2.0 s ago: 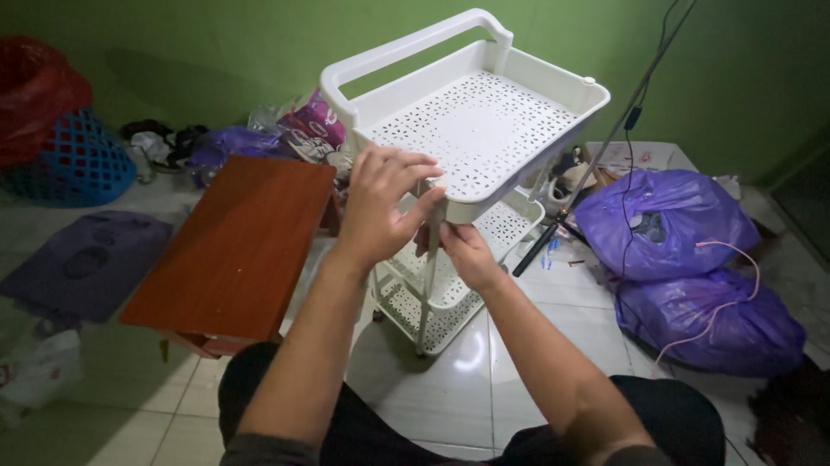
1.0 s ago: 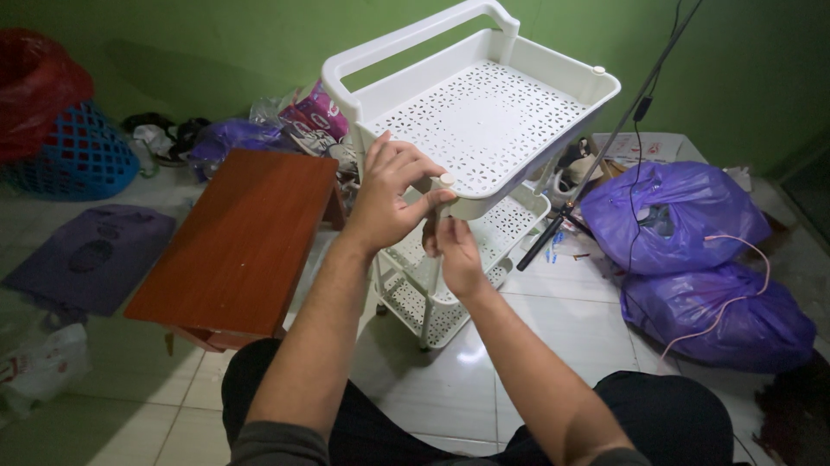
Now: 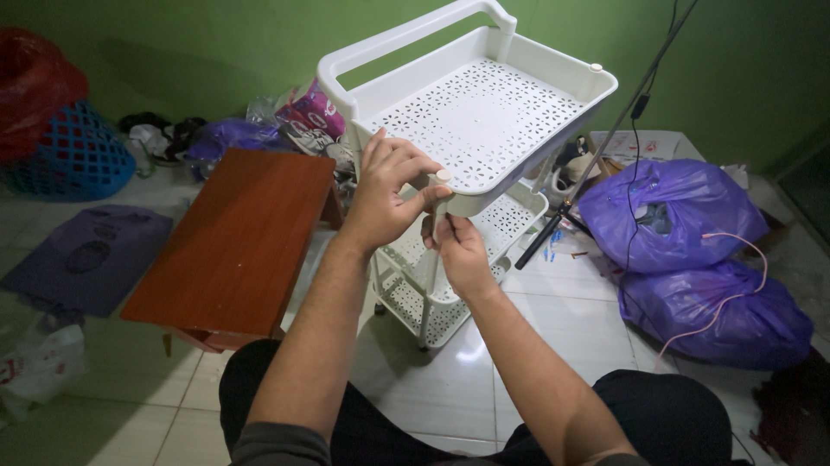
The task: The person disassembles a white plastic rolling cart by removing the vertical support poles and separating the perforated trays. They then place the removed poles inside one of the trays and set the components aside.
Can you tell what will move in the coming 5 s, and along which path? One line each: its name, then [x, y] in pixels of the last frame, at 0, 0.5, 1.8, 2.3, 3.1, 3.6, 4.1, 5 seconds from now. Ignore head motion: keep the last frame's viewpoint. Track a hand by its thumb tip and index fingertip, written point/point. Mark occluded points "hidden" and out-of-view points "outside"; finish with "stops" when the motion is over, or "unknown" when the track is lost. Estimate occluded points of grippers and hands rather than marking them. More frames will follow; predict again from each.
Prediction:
white perforated tray with handle: [475, 116] [472, 115] [478, 119] [473, 159] [471, 172] [471, 171] [463, 173] [458, 179]
left hand: [452, 194]/[440, 174] [452, 194]/[438, 174] [455, 192]/[440, 174] [453, 188]/[434, 171] [444, 188]/[429, 173] [444, 187]/[429, 171] [437, 192]/[422, 171] [401, 282]/[385, 271]
right hand: [441, 219]/[428, 207] [442, 217]/[425, 212] [446, 218]/[433, 213] [444, 220]/[428, 211] [440, 226]/[425, 215] [437, 229]/[421, 220] [427, 233]/[413, 223] [505, 266]/[496, 257]

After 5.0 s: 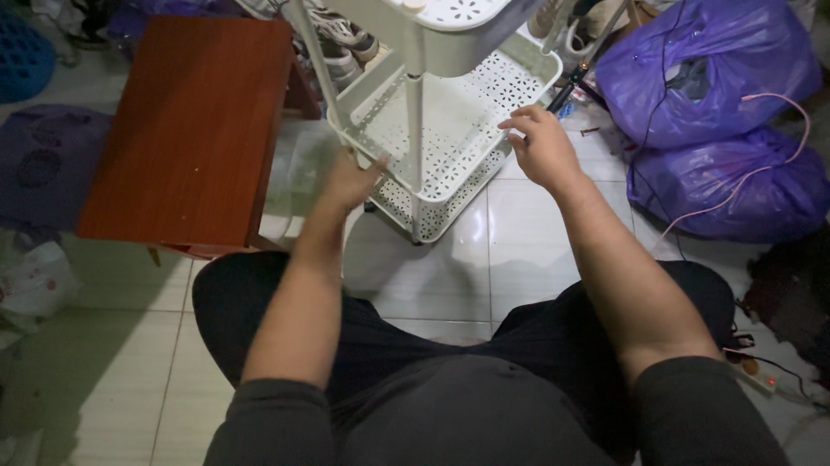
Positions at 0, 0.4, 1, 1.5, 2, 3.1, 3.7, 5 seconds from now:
white perforated tray with handle: [454, 16] [460, 14] [498, 9] [480, 12] [460, 21] [440, 33] [469, 20] [473, 25]
white rolling cart frame with poles: [444, 127] [444, 124] [439, 130] [436, 129] [445, 128] [425, 147] [426, 191] [414, 200]
left hand: [387, 163]/[367, 150] [387, 167]/[380, 154] [346, 140]/[347, 139] [389, 161]/[375, 149] [438, 190]/[445, 181] [352, 111]/[322, 76] [469, 117]/[456, 104] [464, 92]/[455, 80]
right hand: [510, 139]/[500, 128] [502, 150]/[496, 143] [461, 176]/[466, 173] [514, 161]/[526, 150] [523, 171]/[530, 166] [464, 223]/[463, 212] [496, 134]/[467, 120] [471, 139]/[449, 132]

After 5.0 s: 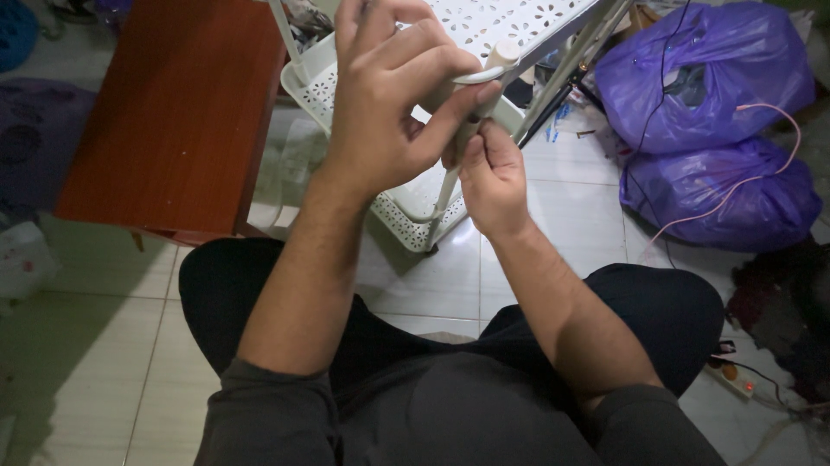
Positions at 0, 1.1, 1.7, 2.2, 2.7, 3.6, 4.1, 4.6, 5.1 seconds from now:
white perforated tray with handle: [486, 19] [478, 4] [473, 7] [460, 8] [437, 12] [365, 17] [361, 19] stops
white rolling cart frame with poles: [415, 194] [406, 125] [426, 133] [426, 138] [417, 135] [423, 188] [429, 181] stops
left hand: [476, 88]/[468, 75] [406, 169]/[386, 146] [364, 138]/[358, 121] [375, 178]/[365, 155] [345, 163]/[347, 154] [561, 106]/[561, 2] [546, 73]/[555, 8] [547, 66]/[555, 2] [551, 61]/[545, 6]
right hand: [477, 136]/[455, 127] [500, 164]/[489, 153] [467, 185]/[461, 173] [523, 173]/[518, 154] [493, 198]/[479, 178] [505, 121]/[493, 90] [491, 116]/[492, 97] [500, 116]/[489, 89] [490, 115]/[495, 79]

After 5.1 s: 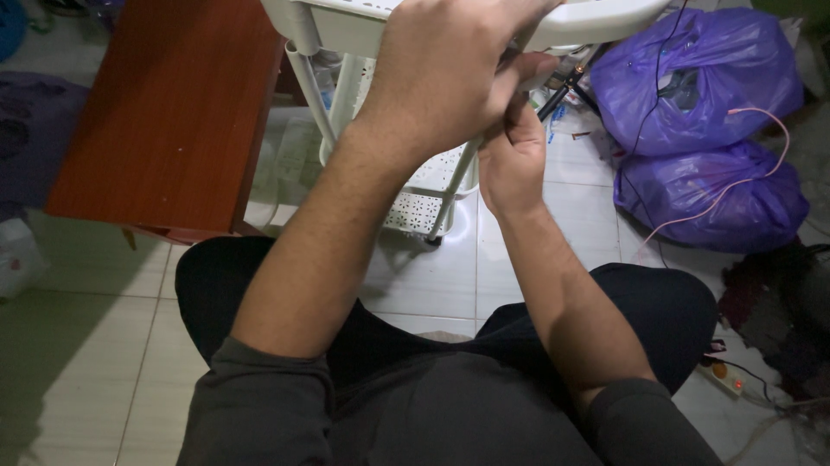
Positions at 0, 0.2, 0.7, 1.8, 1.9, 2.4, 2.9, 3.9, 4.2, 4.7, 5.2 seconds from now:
white perforated tray with handle: [357, 13] [360, 13] [359, 10] [443, 13] [440, 12] [435, 11] [430, 19] [424, 24] [451, 28] [443, 41] [469, 25]
white rolling cart frame with poles: [425, 176] [427, 173] [426, 172] [408, 131] [410, 127] [424, 124] [423, 127] [423, 110] [415, 114] [424, 161] [435, 155]
left hand: [552, 60]/[547, 3] [553, 50]/[538, 10] [545, 53]/outside [413, 180]/[398, 202] [403, 178]/[389, 195] [343, 151]/[335, 155] [380, 222]/[377, 217] [380, 159]/[406, 153] [345, 154]/[362, 142] [346, 145]/[359, 134] [371, 98]/[322, 58]
right hand: [489, 113]/[495, 78] [484, 113]/[488, 89] [488, 114]/[488, 81] [479, 162]/[474, 158] [475, 166]/[467, 163] [414, 195]/[404, 188] [509, 134]/[505, 115] [508, 169]/[500, 146] [476, 203]/[466, 177] [430, 255]/[415, 226] [533, 153]/[537, 148]

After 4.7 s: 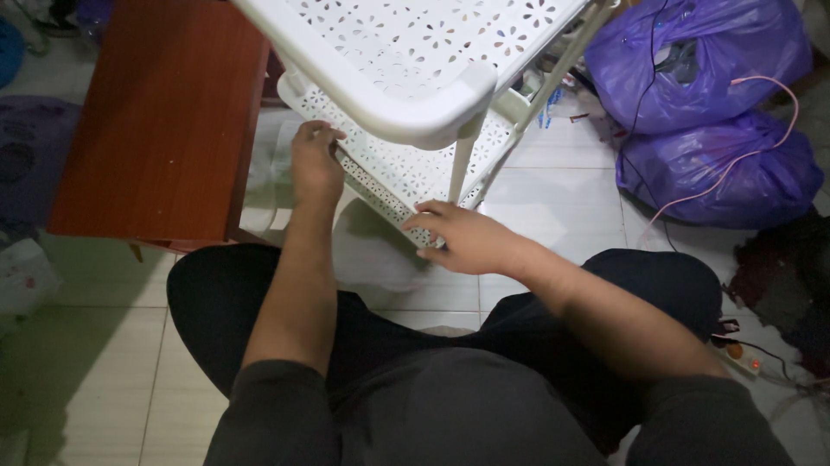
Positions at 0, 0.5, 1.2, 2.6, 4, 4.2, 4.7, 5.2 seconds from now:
white perforated tray with handle: [415, 32] [428, 17] [453, 11] outside outside outside outside outside
white rolling cart frame with poles: [409, 158] [408, 156] [419, 166] [396, 141] stops
left hand: [329, 147]/[341, 135] [335, 102]/[276, 66] [420, 85]/[398, 55] outside outside outside [265, 70]/[199, 75] [383, 102]/[290, 103]
right hand: [420, 254]/[403, 226] [512, 145]/[516, 138] [497, 130]/[472, 124] [626, 33]/outside outside outside outside [508, 7]/outside

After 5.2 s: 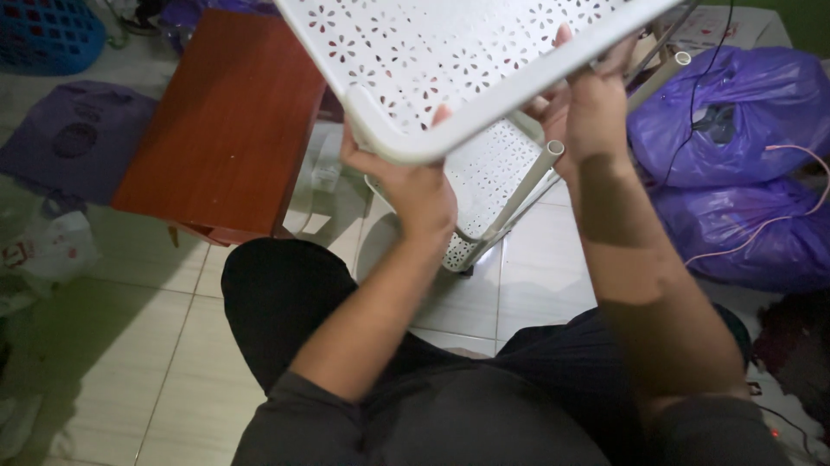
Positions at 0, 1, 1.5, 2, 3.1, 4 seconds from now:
white perforated tray with handle: [460, 28] [471, 69] [463, 105] [453, 116] [504, 141] [520, 147]
white rolling cart frame with poles: [480, 181] [480, 181] [480, 181] [480, 181] [491, 235] [513, 239]
left hand: [446, 123]/[358, 116] [444, 178]/[417, 126] [441, 203]/[418, 167] [436, 217]/[417, 185] [423, 243]/[418, 168] [423, 233]/[398, 176]
right hand: [570, 49]/[609, 17] [557, 83]/[593, 54] [564, 108]/[537, 113] [529, 147]/[533, 125] [507, 251]/[518, 241] [719, 209]/[732, 202]

